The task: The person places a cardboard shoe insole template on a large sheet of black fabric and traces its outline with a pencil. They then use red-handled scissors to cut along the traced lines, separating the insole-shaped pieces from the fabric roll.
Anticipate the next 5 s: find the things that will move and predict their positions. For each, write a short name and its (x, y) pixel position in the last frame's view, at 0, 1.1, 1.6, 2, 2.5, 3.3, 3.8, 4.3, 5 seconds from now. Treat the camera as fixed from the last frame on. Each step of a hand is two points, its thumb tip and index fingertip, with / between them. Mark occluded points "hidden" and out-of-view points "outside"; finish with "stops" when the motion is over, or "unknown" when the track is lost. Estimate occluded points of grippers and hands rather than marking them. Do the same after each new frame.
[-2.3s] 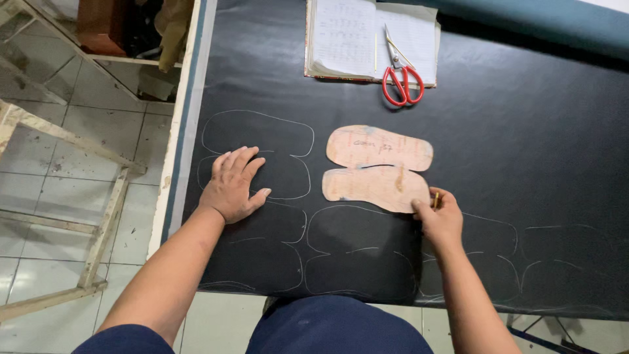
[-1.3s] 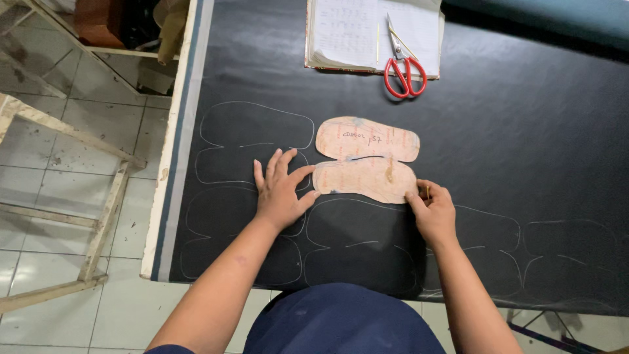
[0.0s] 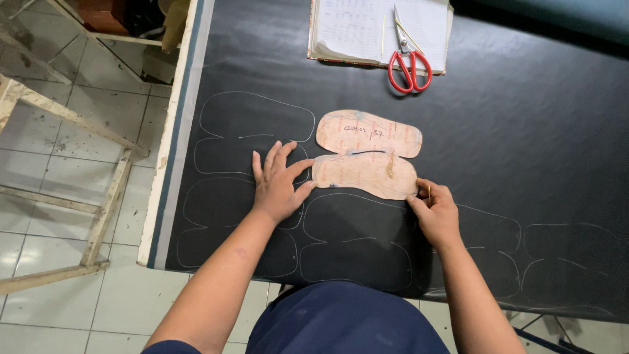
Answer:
thin yellow tracing pencil: (429, 194) (428, 194) (426, 188) (364, 152) (318, 163) (324, 126) (399, 123) (419, 157) (414, 201)
left hand: (314, 185)/(312, 163) (311, 187)/(309, 166) (337, 188)/(341, 181) (374, 216)/(363, 182) (377, 211)/(372, 179) (376, 222)/(366, 181) (374, 224)/(365, 184) (370, 224)/(370, 187) (369, 184)/(362, 186)
right hand: (409, 198)/(418, 182) (410, 200)/(415, 184) (416, 195)/(414, 186) (370, 155)/(369, 151) (319, 164)/(319, 160) (323, 124)/(328, 122) (400, 119)/(404, 116) (417, 158)/(421, 155) (413, 205)/(414, 201)

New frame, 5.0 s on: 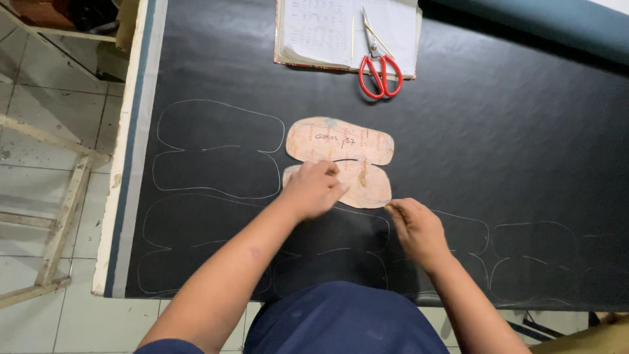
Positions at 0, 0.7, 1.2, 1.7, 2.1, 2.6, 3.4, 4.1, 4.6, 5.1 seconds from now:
cardboard double insole template: (339, 162) (344, 162) (341, 163) (340, 163) (338, 163) (359, 163) (416, 163) stops
thin yellow tracing pencil: (389, 205) (300, 198) (351, 161) (343, 162) (395, 177) (425, 184) (470, 194) (468, 196) (469, 198) (459, 172)
left hand: (345, 189)/(338, 190) (331, 148)/(339, 174) (327, 196)/(333, 190) (331, 198)/(333, 189) (330, 197)/(333, 187) (321, 193)/(320, 168) (369, 196)/(365, 171) (370, 197)/(366, 172) (370, 197)/(367, 172) (396, 204)/(393, 185)
right hand: (388, 208)/(390, 204) (311, 203)/(303, 196) (358, 161)/(356, 160) (354, 161)/(354, 158) (399, 172)/(396, 170) (399, 198)/(402, 194) (455, 195)/(460, 187) (453, 199)/(460, 186) (452, 200)/(460, 187) (456, 177)/(454, 174)

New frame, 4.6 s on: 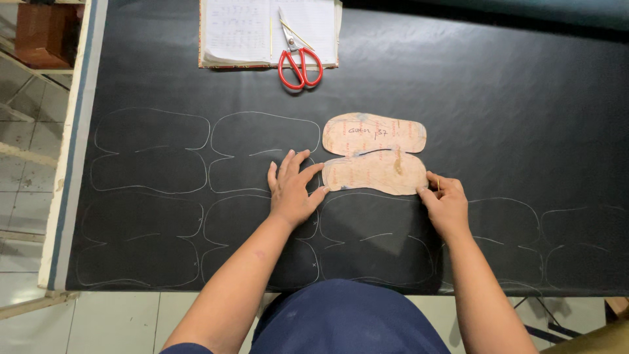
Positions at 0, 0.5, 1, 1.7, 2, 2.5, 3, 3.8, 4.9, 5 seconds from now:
thin yellow tracing pencil: (438, 185) (413, 156) (329, 180) (341, 146) (339, 119) (424, 125) (400, 151) (404, 194) (370, 158) (370, 158)
left hand: (327, 190)/(322, 166) (360, 196)/(355, 177) (376, 202)/(372, 184) (370, 210)/(367, 184) (371, 212)/(367, 181) (368, 212)/(367, 180) (359, 202)/(360, 178) (371, 155)/(360, 179) (357, 188)/(357, 179) (358, 189)/(356, 180)
right hand: (420, 188)/(429, 174) (410, 162)/(410, 159) (327, 174)/(329, 172) (335, 141)/(339, 139) (335, 116)/(338, 113) (423, 124)/(424, 122) (400, 151)/(402, 148) (406, 193)/(407, 190) (380, 154)/(377, 155) (382, 154)/(379, 154)

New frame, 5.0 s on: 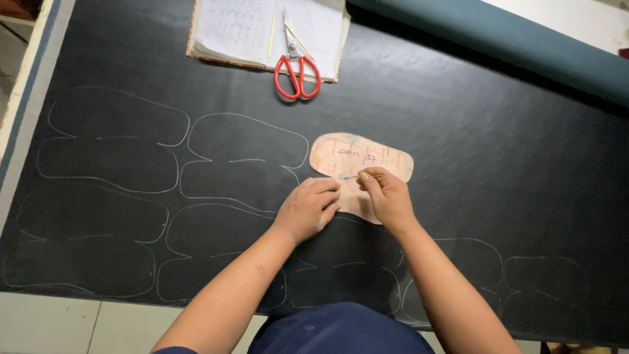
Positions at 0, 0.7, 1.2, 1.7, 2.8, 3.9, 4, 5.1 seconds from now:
cardboard double insole template: (359, 177) (352, 175) (369, 176) (417, 178) (420, 189) stops
thin yellow tracing pencil: (353, 177) (412, 206) (422, 210) (474, 212) (469, 222) stops
left hand: (337, 208)/(336, 199) (329, 202)/(330, 194) (345, 216)/(346, 201) (369, 216)/(366, 190) (402, 231)/(394, 227) (373, 214)/(370, 196) stops
right hand: (365, 176)/(362, 175) (399, 204)/(399, 204) (410, 211)/(410, 206) (457, 211)/(460, 203) (460, 224)/(458, 224) (460, 219)/(461, 208) (459, 220)/(460, 209) (454, 228)/(459, 209)

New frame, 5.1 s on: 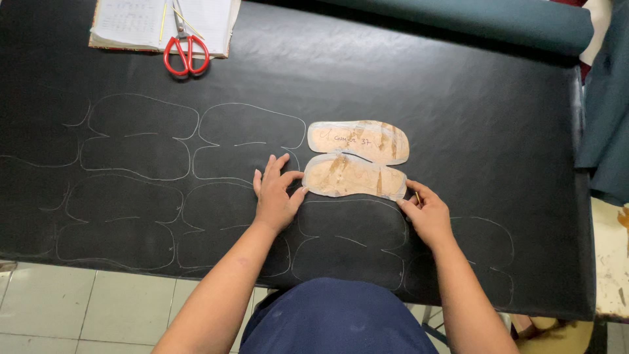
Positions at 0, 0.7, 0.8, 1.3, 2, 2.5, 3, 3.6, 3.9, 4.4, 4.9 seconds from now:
thin yellow tracing pencil: (418, 198) (417, 197) (417, 197) (414, 194) (314, 173) (311, 157) (316, 147) (338, 122) (394, 129) (397, 168) (409, 198)
left hand: (306, 191)/(303, 178) (306, 191)/(304, 179) (306, 191)/(304, 178) (337, 205)/(336, 189) (355, 233)/(346, 193) (358, 233)/(346, 199) (359, 235)/(346, 197) (354, 236)/(343, 190) (352, 234)/(343, 189) (350, 231)/(353, 190) (354, 206)/(350, 194)
right hand: (400, 202)/(407, 183) (401, 202)/(409, 184) (401, 202)/(408, 184) (401, 198)/(409, 183) (313, 167)/(315, 167) (308, 157)/(311, 156) (315, 146)/(318, 145) (337, 119)/(339, 119) (393, 124)/(396, 124) (396, 166)/(399, 164) (412, 199)/(414, 196)

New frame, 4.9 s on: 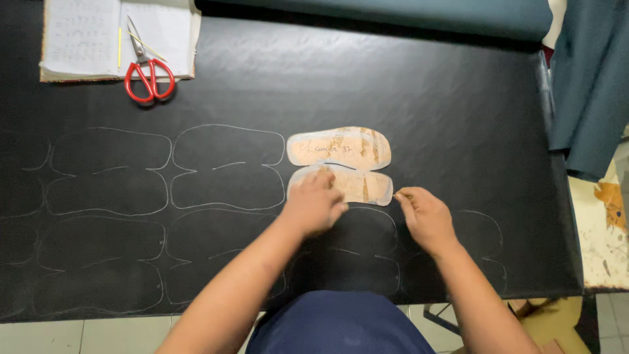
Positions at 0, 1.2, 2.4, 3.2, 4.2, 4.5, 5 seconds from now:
cardboard double insole template: (340, 167) (341, 169) (338, 171) (392, 171) (414, 167) stops
thin yellow tracing pencil: (397, 196) hidden hidden (453, 198) (474, 189) stops
left hand: (343, 210)/(339, 199) (329, 182)/(332, 184) (330, 210)/(333, 189) (320, 204)/(318, 183) (371, 204)/(364, 186) stops
right hand: (399, 197)/(401, 193) (333, 198)/(332, 195) (376, 170)/(378, 170) (437, 202)/(441, 195) (458, 193)/(459, 183) (459, 195)/(460, 183) (456, 201)/(461, 183)

